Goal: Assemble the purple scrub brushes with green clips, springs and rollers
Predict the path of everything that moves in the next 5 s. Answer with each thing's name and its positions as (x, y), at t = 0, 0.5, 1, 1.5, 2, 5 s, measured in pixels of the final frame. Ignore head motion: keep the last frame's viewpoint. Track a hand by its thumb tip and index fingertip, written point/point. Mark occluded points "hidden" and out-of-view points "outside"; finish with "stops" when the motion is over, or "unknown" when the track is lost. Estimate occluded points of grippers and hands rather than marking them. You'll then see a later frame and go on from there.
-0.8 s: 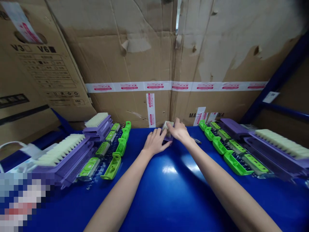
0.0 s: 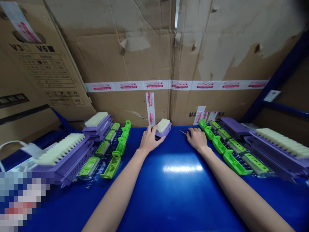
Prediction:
left hand: (163, 137)/(158, 126) (163, 137)/(157, 125) (161, 136)/(156, 125) (155, 133)/(151, 124) (155, 134)/(152, 125) unknown

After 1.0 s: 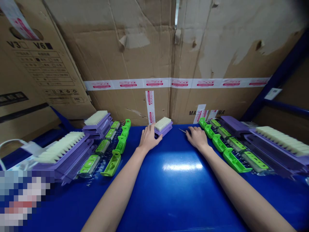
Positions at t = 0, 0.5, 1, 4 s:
left hand: (161, 135)/(156, 123) (155, 131)/(150, 122) (154, 132)/(152, 123) unknown

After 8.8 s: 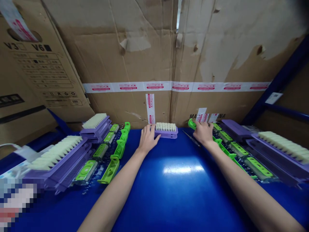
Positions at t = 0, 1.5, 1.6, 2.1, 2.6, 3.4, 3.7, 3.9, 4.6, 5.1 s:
purple scrub brush with white bristles: (166, 130) (164, 131) (163, 130) (162, 129) (162, 130) (166, 133) (166, 134) (166, 134) (166, 135) (165, 137)
green plastic clip: hidden (183, 132) (183, 133) (177, 138) (177, 137) (176, 138) stops
left hand: (160, 135)/(156, 127) (162, 136)/(156, 128) (162, 137)/(156, 129) (160, 134)/(157, 126) (160, 135)/(158, 128) (170, 145)/(167, 126) (170, 146)/(167, 128) (171, 146)/(165, 131) (169, 141)/(170, 128) (167, 140)/(171, 129)

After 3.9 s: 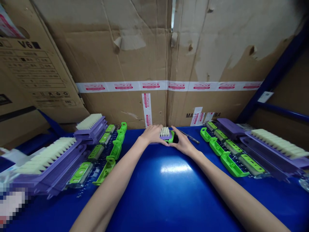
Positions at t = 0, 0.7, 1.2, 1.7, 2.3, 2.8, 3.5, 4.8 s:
left hand: (168, 145)/(162, 131) (166, 141)/(166, 127) (164, 139)/(168, 128) (165, 139)/(169, 126) (165, 139)/(169, 127) (166, 141)/(160, 125) (163, 138)/(156, 124) (166, 144)/(167, 132)
right hand: (168, 145)/(171, 125) (169, 142)/(169, 125) (172, 140)/(168, 127) (172, 139)/(170, 125) (172, 140)/(169, 124) (170, 140)/(175, 122) (170, 139)/(173, 124) (176, 135)/(175, 125)

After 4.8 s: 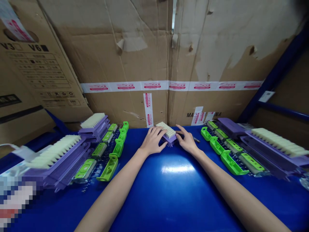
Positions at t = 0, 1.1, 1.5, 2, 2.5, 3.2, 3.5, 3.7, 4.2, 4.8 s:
flat green plate with holes: (212, 124) (212, 124) (212, 124) (212, 124) (212, 124) (211, 124) (211, 121) (209, 118) (180, 130) (179, 129)
left hand: (167, 142)/(168, 131) (162, 135)/(162, 127) (160, 135)/(156, 125) (160, 135)/(158, 126) (161, 135)/(158, 127) (161, 135)/(158, 127) (161, 135)/(158, 127) (161, 135)/(158, 127) (160, 134)/(158, 127) (160, 134)/(155, 125)
right hand: (177, 134)/(175, 124) (177, 137)/(173, 128) (177, 136)/(173, 129) (185, 128)/(183, 122) (211, 122)/(210, 118) (209, 124)/(210, 122) (211, 122)/(211, 119) (210, 119)/(210, 117) (185, 133)/(181, 129) (178, 132)/(180, 133)

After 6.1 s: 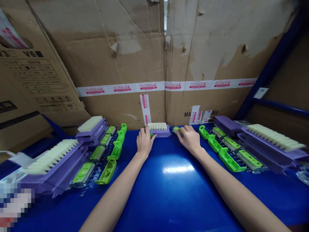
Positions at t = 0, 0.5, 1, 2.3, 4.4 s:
flat green plate with holes: (177, 130) (177, 129) (179, 129) (180, 123) (163, 139)
left hand: (155, 134)/(148, 128) (159, 137)/(157, 137) (160, 139)/(158, 132) (159, 138)/(158, 131) (161, 141)/(162, 140)
right hand: (178, 131)/(179, 132) (179, 131)/(179, 131) (182, 130)/(181, 130) (182, 125)/(183, 128) (208, 128)/(205, 125)

